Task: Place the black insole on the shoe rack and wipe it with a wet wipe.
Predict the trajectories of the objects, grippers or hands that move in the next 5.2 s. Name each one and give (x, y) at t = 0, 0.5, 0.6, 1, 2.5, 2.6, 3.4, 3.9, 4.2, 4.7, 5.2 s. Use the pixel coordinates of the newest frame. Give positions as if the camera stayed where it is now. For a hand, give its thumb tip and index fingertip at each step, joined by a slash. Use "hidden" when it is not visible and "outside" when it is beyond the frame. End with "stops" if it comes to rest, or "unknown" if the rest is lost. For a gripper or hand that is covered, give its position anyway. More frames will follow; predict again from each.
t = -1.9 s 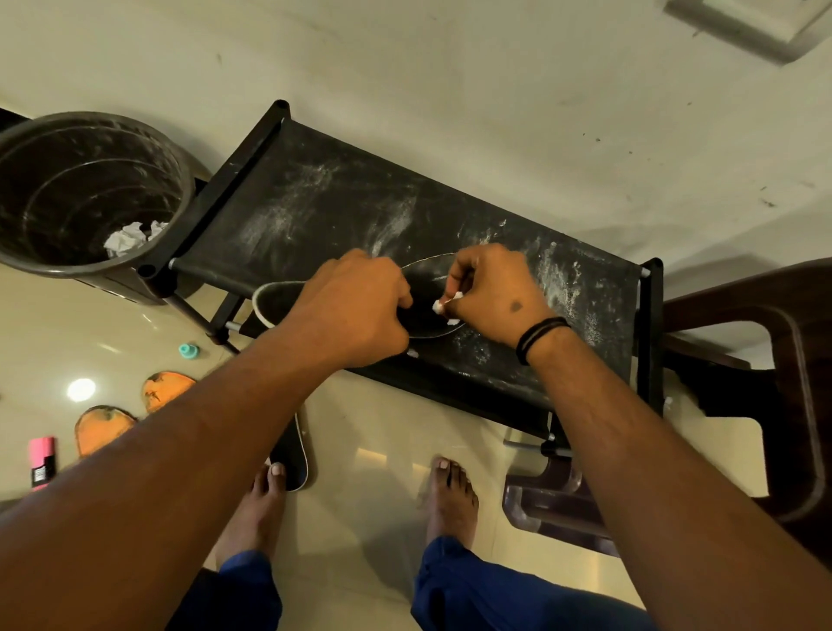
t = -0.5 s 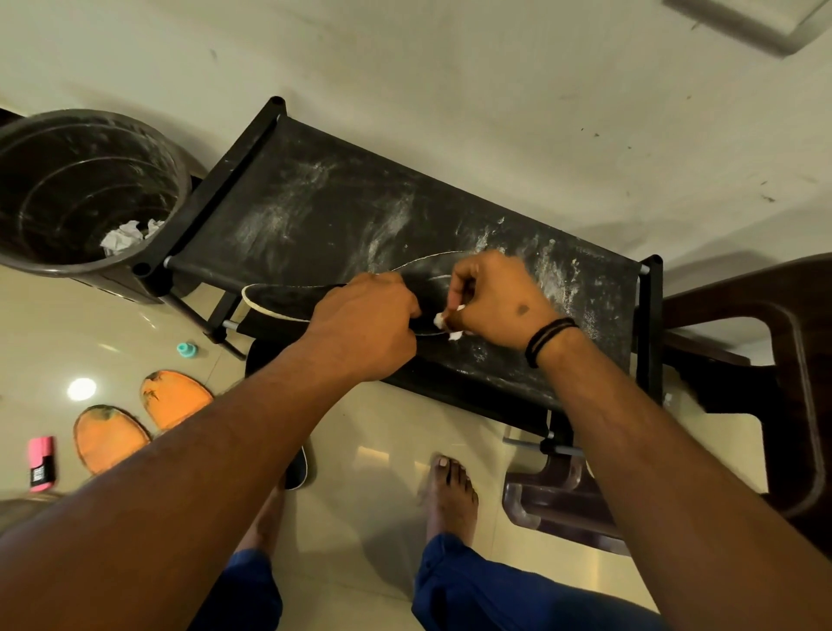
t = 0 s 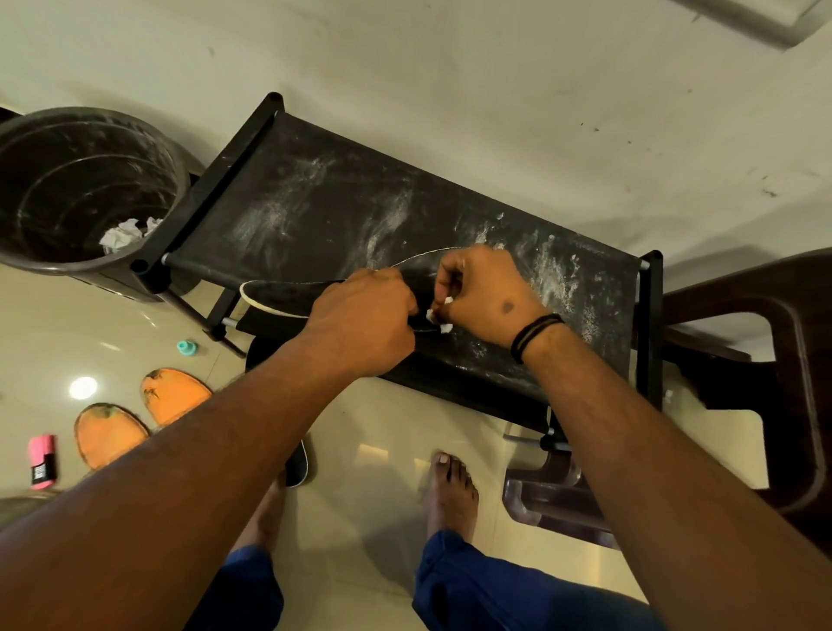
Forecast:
crumpled white wet wipe: (438, 316) (435, 305) (466, 294) (456, 295) (432, 305) (426, 300) (427, 300) (420, 272) (407, 268) (408, 270) (396, 273)
left hand: (404, 326)/(419, 314) (405, 328)/(419, 314) (406, 329)/(423, 310) (407, 328)/(421, 311) (399, 324)/(415, 311) (399, 322)/(415, 308) (395, 322)/(406, 315) (415, 342)/(411, 333) (421, 351)/(413, 337) (428, 355)/(416, 338) (429, 356)/(416, 347)
right hand: (441, 313)/(444, 305) (445, 297)/(449, 291) (472, 287)/(472, 283) (467, 288)/(464, 284) (441, 301)/(436, 298) (436, 298)/(433, 294) (431, 305)/(424, 302) (415, 279)/(405, 267) (415, 275)/(414, 264) (423, 272)/(411, 270) (387, 282)/(385, 279)

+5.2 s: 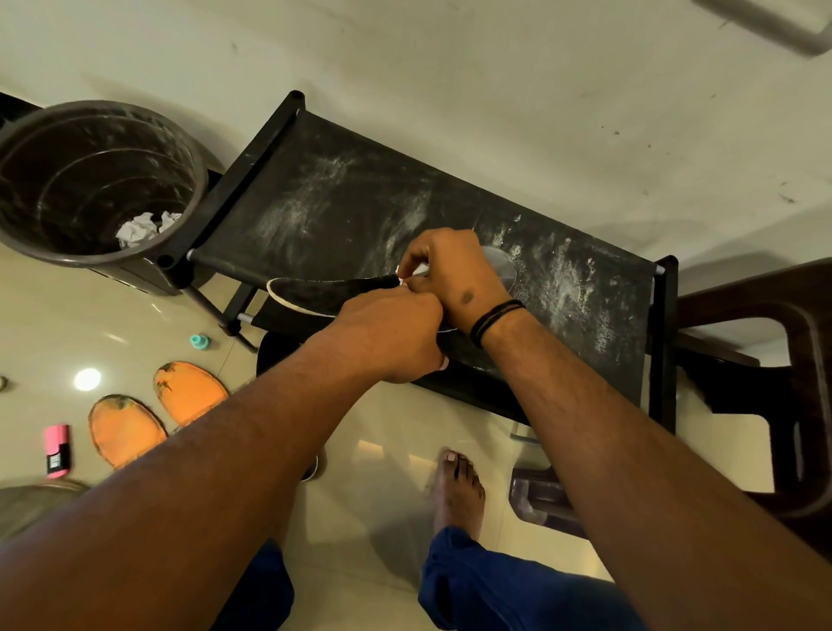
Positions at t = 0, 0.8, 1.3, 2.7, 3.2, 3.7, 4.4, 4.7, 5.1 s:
crumpled white wet wipe: (415, 272) (457, 260) (442, 260) (429, 272) (491, 266) (505, 293) (465, 281) (476, 281) (492, 271)
left hand: (449, 355)/(435, 345) (450, 352)/(431, 335) (450, 353)/(429, 341) (449, 341)/(427, 332) (459, 332)/(452, 310) (458, 338)/(449, 302) (458, 340)/(450, 313) (457, 341)/(448, 315) (457, 343)/(450, 305)
right hand: (405, 281)/(404, 277) (470, 265)/(455, 254) (455, 264)/(445, 255) (432, 277)/(430, 273) (495, 260)/(498, 254) (510, 292)/(502, 289) (470, 280)/(465, 276) (479, 281)/(472, 276) (496, 274)/(490, 271)

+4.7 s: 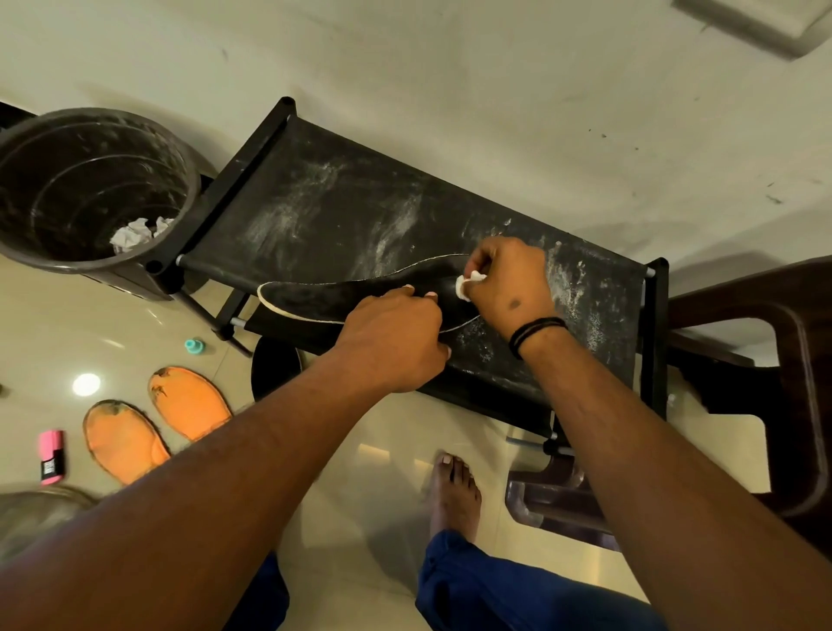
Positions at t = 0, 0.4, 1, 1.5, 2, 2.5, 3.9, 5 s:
crumpled white wet wipe: (467, 284) (482, 274) (464, 278) (464, 274) (472, 279) (448, 279) (439, 298) (463, 285)
right hand: (469, 283)/(462, 279) (486, 277)/(480, 274) (469, 284)/(456, 277) (468, 278)/(453, 258) (478, 282)/(465, 278) (467, 281)/(452, 280) (451, 291)/(443, 295) (477, 290)/(467, 290)

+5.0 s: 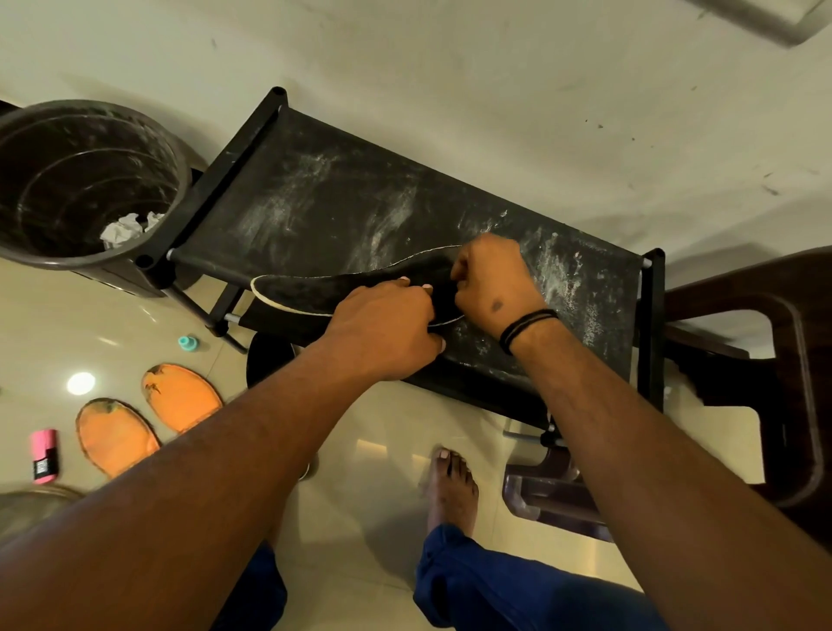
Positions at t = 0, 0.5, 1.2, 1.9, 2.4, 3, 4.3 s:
crumpled white wet wipe: (459, 278) (481, 273) (464, 298) (484, 277) (493, 265) (482, 261) (429, 259)
left hand: (442, 334)/(435, 314) (441, 334)/(436, 307) (442, 338)/(437, 307) (443, 337)/(444, 297) (453, 343)/(459, 300) (451, 343)/(460, 298) (452, 344)/(453, 316)
right hand: (473, 283)/(463, 284) (495, 277)/(479, 272) (474, 284)/(458, 294) (484, 277)/(480, 273) (499, 267)/(494, 264) (496, 267)/(475, 262) (427, 262)/(436, 274)

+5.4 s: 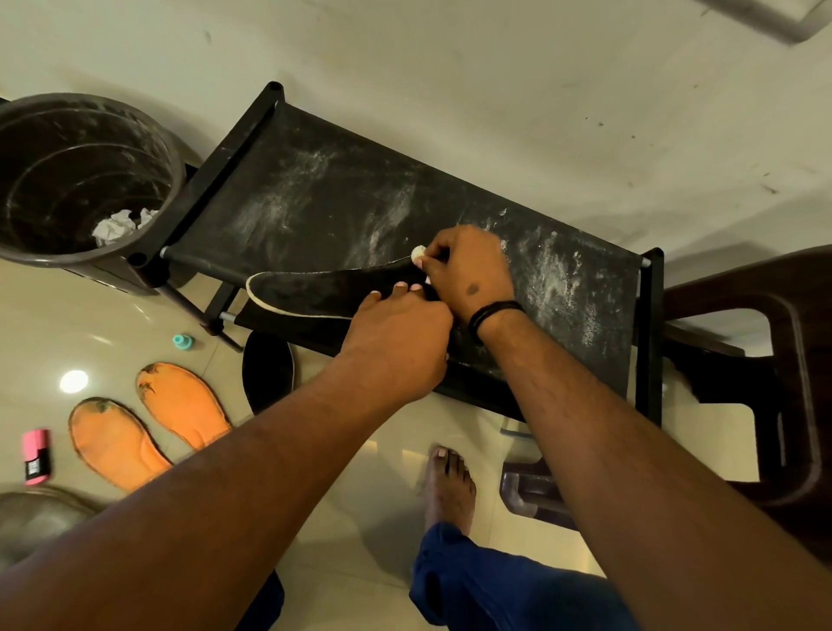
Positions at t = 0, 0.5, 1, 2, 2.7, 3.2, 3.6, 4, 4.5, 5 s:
crumpled white wet wipe: (420, 255) (393, 263) (442, 253) (493, 252) (462, 279) (429, 270) (428, 273) (450, 267) (448, 260) (465, 251)
left hand: (446, 346)/(445, 313) (445, 347)/(437, 324) (441, 344)/(442, 312) (441, 337)/(443, 306) (440, 335)/(446, 306) (438, 338)/(449, 308) (437, 335)/(449, 306) (436, 334)/(448, 304) (436, 330)/(448, 300) (431, 326)/(446, 304)
right hand: (424, 253)/(430, 262) (396, 267)/(400, 276) (456, 252)/(459, 260) (502, 258)/(497, 266) (473, 276)/(471, 271) (459, 270)/(440, 271) (441, 277)/(443, 270) (446, 270)/(460, 262) (450, 261)/(459, 257) (461, 254)/(464, 248)

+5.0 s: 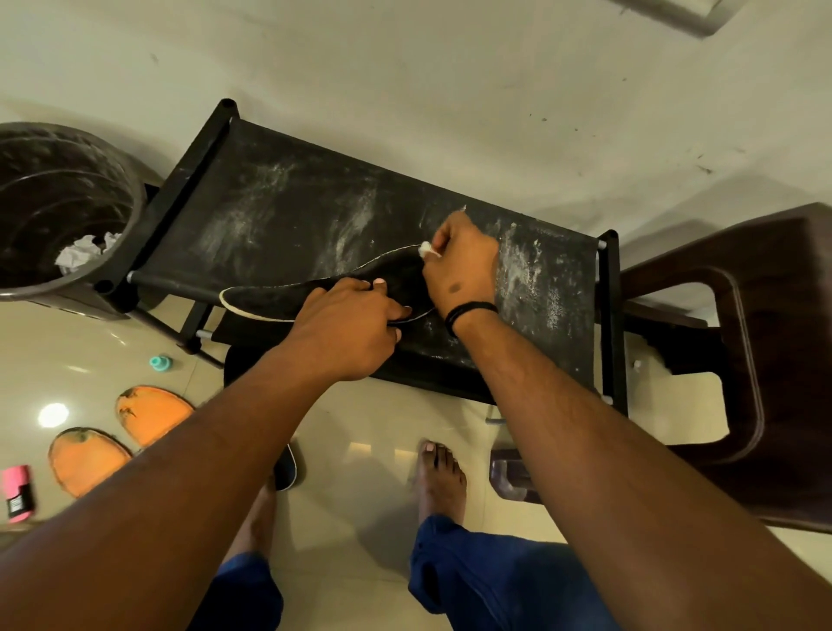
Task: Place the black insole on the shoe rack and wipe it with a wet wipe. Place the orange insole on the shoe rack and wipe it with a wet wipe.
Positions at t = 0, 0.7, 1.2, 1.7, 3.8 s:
black insole with white edge: (338, 288) (345, 287) (345, 287) (349, 291) (323, 422)
crumpled white wet wipe: (428, 250) (411, 253) (425, 252) (470, 249) hidden
left hand: (400, 325)/(414, 303) (395, 325)/(414, 306) (396, 323)/(415, 305) (363, 301)/(352, 253) (305, 414)/(306, 415)
right hand: (425, 254)/(427, 247) (423, 253)/(420, 246) (442, 254)/(441, 248) (472, 247)/(482, 230) (333, 419)/(337, 420)

